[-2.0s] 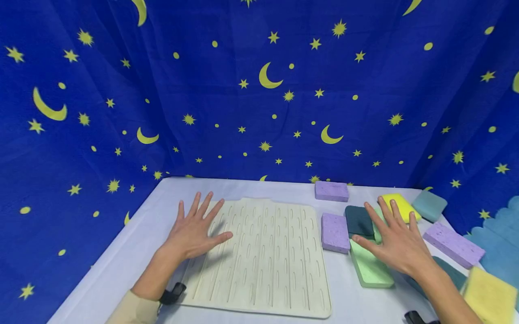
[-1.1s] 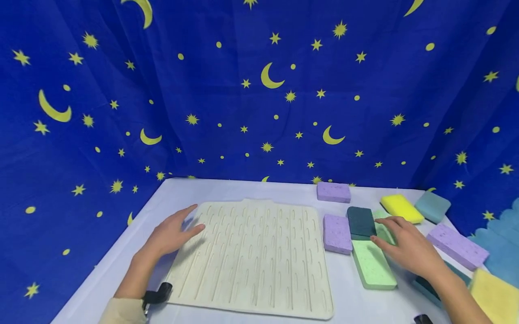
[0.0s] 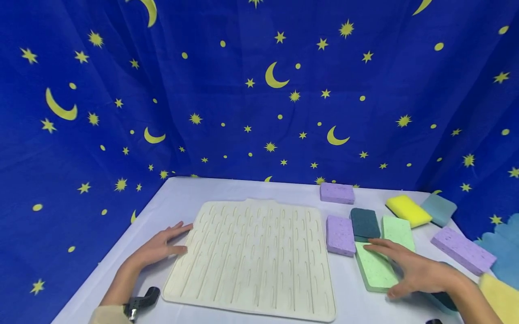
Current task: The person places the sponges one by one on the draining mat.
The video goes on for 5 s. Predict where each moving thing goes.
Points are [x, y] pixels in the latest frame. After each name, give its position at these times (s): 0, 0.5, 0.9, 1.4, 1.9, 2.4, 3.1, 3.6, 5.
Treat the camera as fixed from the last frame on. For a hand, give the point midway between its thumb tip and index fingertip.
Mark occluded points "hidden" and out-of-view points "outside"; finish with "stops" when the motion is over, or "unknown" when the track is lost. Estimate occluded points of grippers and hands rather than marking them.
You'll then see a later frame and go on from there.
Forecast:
light green sponge: [377, 265] [377, 265] [377, 265] [376, 264] [375, 265] [374, 262] [365, 249] [351, 243] [315, 220]
left hand: [187, 237] [175, 259] [174, 265] stops
right hand: [374, 269] [372, 269] [372, 266] [371, 265] [370, 264] [370, 263] [362, 248] [348, 242] [314, 220]

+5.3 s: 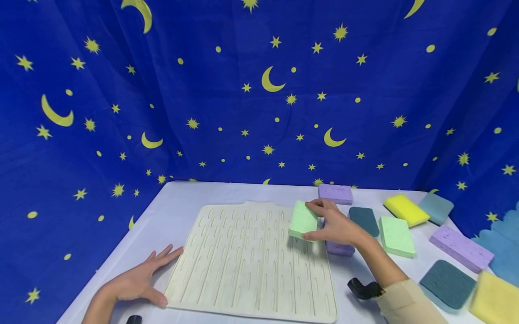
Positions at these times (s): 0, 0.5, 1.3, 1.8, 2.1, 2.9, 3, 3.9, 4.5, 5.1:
light green sponge: [304, 221] [291, 221] [270, 217] [258, 216] [249, 219] [236, 219] [232, 220] [222, 219] [215, 217] [211, 216]
right hand: [302, 220] [289, 220] [268, 216] [255, 215] [248, 217] [233, 218] [231, 219] [224, 220] [219, 220] [218, 218]

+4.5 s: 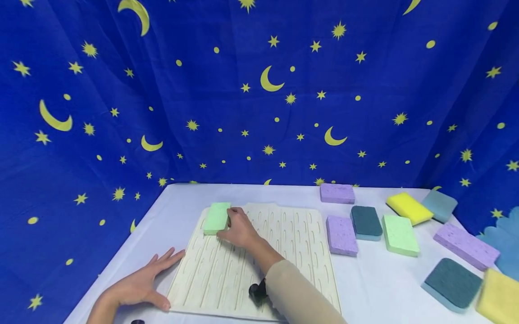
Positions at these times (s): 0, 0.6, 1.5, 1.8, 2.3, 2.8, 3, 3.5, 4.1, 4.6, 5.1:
right hand: [221, 222] [219, 220] [237, 220] [247, 222] [272, 222] [297, 223] [309, 224] [336, 230] [340, 237] stops

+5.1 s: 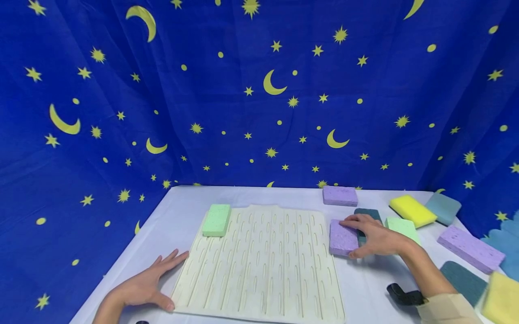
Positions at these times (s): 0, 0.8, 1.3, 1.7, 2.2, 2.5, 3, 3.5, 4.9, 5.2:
purple sponge: [344, 238] [337, 231] [320, 227] [307, 225] [297, 223] [289, 219] [277, 217] [266, 220] [248, 219] [242, 220]
right hand: [342, 239] [336, 231] [319, 228] [306, 225] [297, 223] [289, 220] [276, 218] [266, 221] [246, 219] [240, 222]

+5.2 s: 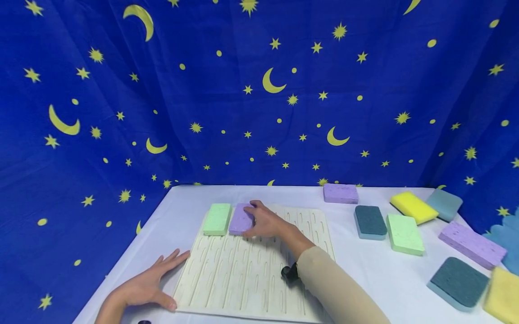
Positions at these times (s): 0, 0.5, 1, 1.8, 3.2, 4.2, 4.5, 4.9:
purple sponge: [341, 193] [341, 193] [341, 193] [341, 193] [340, 195] [335, 198] [334, 199] [331, 198]
right hand: [241, 221] [239, 223] [246, 217] [292, 195] [344, 195] [338, 200] stops

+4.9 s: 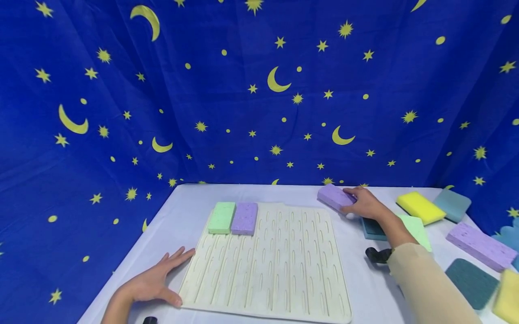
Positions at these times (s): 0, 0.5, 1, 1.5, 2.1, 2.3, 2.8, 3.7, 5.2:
purple sponge: [336, 198] [328, 197] [318, 201] [311, 204] [298, 208] [295, 209] [284, 211] [270, 216] [265, 219]
right hand: [340, 200] [332, 200] [322, 203] [312, 206] [299, 209] [295, 210] [284, 212] [271, 219] [267, 226]

